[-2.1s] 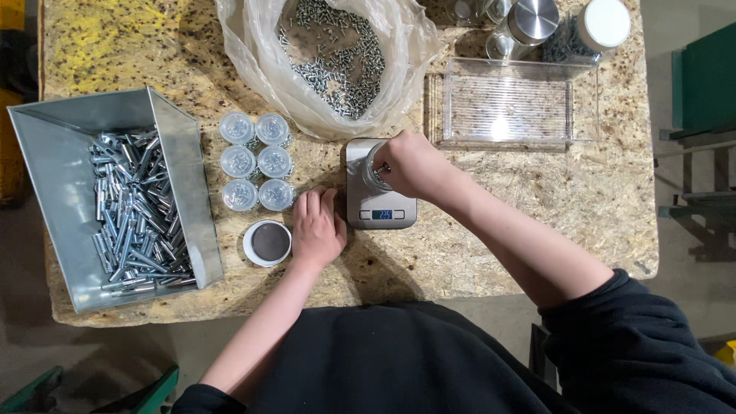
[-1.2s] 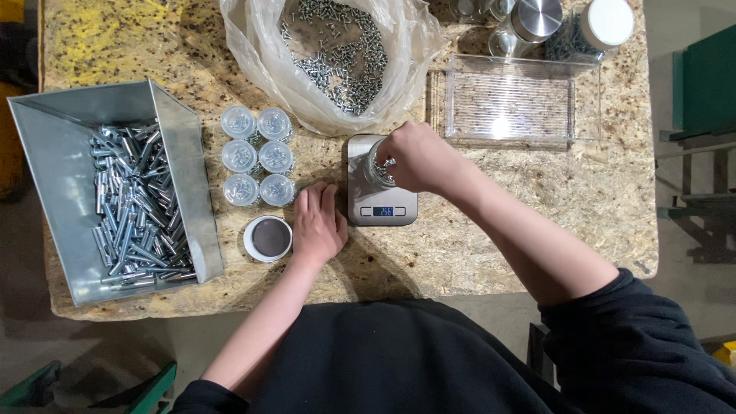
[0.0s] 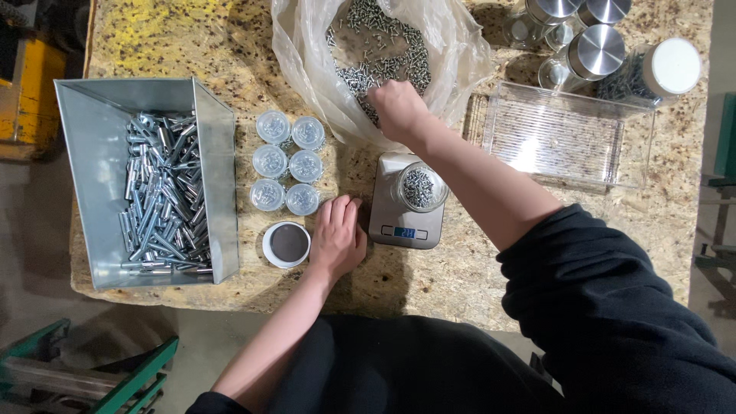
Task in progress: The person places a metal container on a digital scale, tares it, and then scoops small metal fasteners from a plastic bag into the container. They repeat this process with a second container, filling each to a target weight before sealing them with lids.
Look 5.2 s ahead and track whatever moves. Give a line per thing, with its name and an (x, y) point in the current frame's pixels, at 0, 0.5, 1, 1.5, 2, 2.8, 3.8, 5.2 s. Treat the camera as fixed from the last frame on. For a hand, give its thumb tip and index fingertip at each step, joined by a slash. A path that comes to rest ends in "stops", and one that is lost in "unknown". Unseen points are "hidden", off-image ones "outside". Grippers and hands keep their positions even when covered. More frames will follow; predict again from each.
left hand: (349, 210)/(353, 202) (350, 220)/(355, 204) (356, 232)/(360, 203) (355, 232)/(358, 204) (355, 231)/(357, 204) (346, 212)/(352, 201) (355, 231)/(358, 205) (344, 211)/(351, 202)
right hand: (394, 102)/(385, 115) (400, 112)/(394, 111) (416, 159)/(423, 152) (418, 199)/(420, 194) (417, 174)/(416, 170) (409, 102)/(404, 119) (436, 160)/(431, 151) (395, 109)/(396, 128)

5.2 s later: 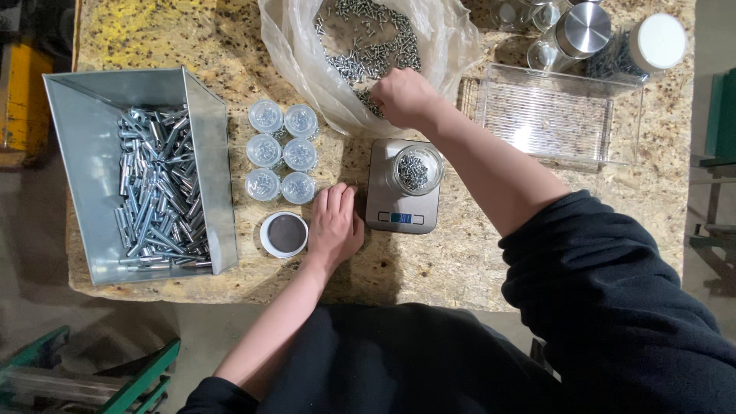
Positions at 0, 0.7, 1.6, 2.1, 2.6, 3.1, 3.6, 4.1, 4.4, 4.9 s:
left hand: (343, 197)/(350, 188) (352, 219)/(352, 191) stops
right hand: (390, 92)/(392, 112) (381, 122)/(388, 110) (400, 81)/(393, 83) (408, 88)/(402, 83) (426, 170)/(423, 162) (431, 170)/(427, 163) (431, 170)/(429, 165) (431, 174)/(426, 171) (440, 173)/(433, 169) (459, 191)/(458, 168)

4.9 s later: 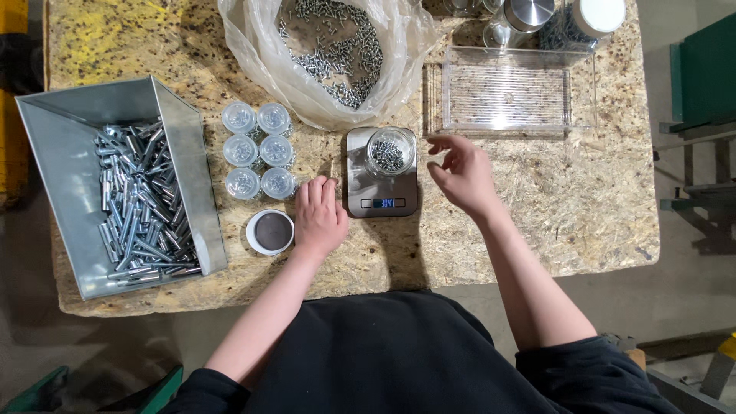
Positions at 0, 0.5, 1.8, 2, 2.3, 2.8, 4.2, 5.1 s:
left hand: (336, 207)/(335, 185) (336, 211)/(335, 185) (338, 213)/(335, 186) (336, 213)/(334, 187) (337, 213)/(335, 187) (335, 214)/(333, 188) (337, 212)/(336, 186) (324, 192)/(330, 183)
right hand: (429, 168)/(425, 146) (403, 146)/(387, 156) (406, 133)/(403, 131) (408, 136)/(399, 129) (404, 138)/(396, 132) (390, 156)/(388, 159) (423, 138)/(414, 131) (371, 79)/(365, 99)

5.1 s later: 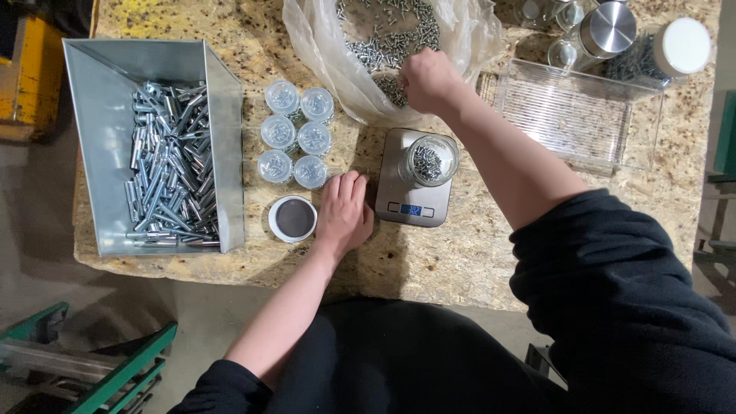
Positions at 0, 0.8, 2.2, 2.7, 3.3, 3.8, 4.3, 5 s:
clear glass jar: (429, 161) (429, 161) (429, 161) (429, 161) (429, 161) (434, 162) (437, 199) (436, 223)
round steel jar lid: (292, 219) (292, 219) (292, 219) (292, 219) (292, 219) (315, 229) (393, 209) (435, 223)
left hand: (355, 186)/(362, 177) (363, 209)/(367, 180) (351, 193)/(362, 176) (363, 203)/(364, 180) (328, 244)/(332, 215) (330, 241)/(300, 200) (407, 227)/(359, 197) (444, 245)/(419, 172)
right hand: (426, 77)/(416, 97) (441, 164)/(436, 163) (423, 64)/(412, 71) (459, 105)/(453, 99) (444, 212)/(478, 170) (408, 187)/(465, 132) (399, 230)/(445, 174) (403, 245)/(448, 189)

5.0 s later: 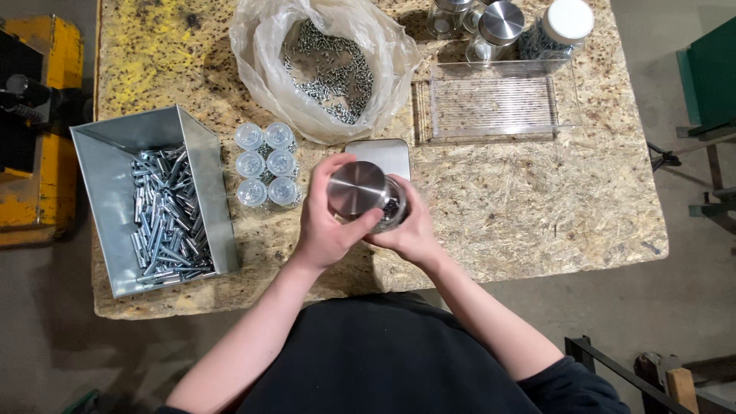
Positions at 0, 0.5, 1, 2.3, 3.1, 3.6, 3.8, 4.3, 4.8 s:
clear glass jar: (384, 206) (392, 196) (388, 227) (358, 217) (316, 161) (311, 155) (310, 149) (299, 148) (297, 150)
round steel jar lid: (357, 190) (384, 185) (383, 226) (349, 215) (309, 151) (305, 146) (303, 140) (292, 138) (290, 138)
left hand: (379, 212)/(345, 159) (404, 205)/(390, 163) (393, 262)/(418, 202) (376, 237)/(345, 198) (299, 232)/(287, 207) (294, 202)/(274, 147) (296, 200)/(275, 148) (288, 199)/(267, 150) (284, 199)/(263, 148)
right hand: (361, 231)/(388, 176) (362, 228)/(377, 185) (368, 269)/(369, 216) (338, 259)/(337, 207) (307, 181)/(316, 130) (302, 173)/(312, 122) (302, 169)/(311, 117) (290, 168)/(299, 115) (296, 171)/(303, 113)

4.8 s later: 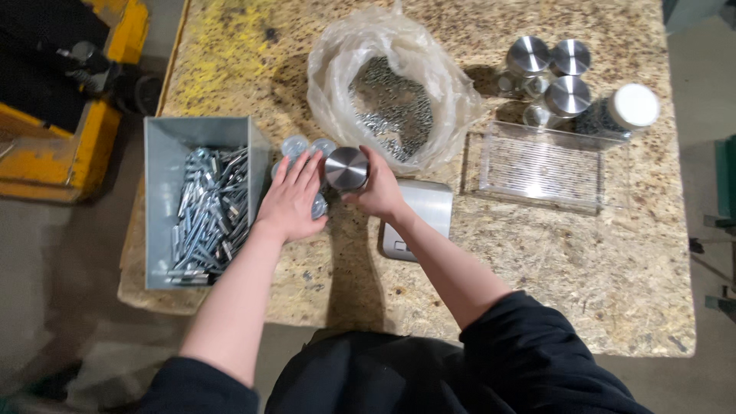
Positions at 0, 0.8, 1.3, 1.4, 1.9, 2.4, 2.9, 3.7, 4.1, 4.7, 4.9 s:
clear glass jar: (544, 110) (549, 107) (591, 104) (573, 114) (438, 230) (427, 238) (424, 237) (417, 227) (434, 219) (427, 211) (426, 210)
round steel jar lid: (568, 95) (564, 93) (617, 92) (608, 112) (425, 212) (419, 228) (416, 229) (393, 217) (345, 247) (336, 243) (336, 243)
left hand: (325, 223)/(316, 170) (376, 229)/(382, 223) (376, 224)/(383, 218) (383, 219)/(388, 215) (439, 243)/(434, 184) (438, 270)/(445, 218) (428, 273)/(436, 214) (417, 233)/(387, 210) (353, 271)/(339, 226) (345, 266)/(327, 224) (346, 267)/(327, 224)
right hand: (342, 198)/(361, 144) (527, 108)/(590, 82) (577, 113)/(638, 78) (564, 121)/(654, 93) (401, 238)/(482, 181) (395, 271)/(401, 226) (391, 263)/(414, 212) (402, 252)/(422, 206) (411, 244)/(443, 205) (402, 230)/(435, 189) (402, 230)/(435, 188)

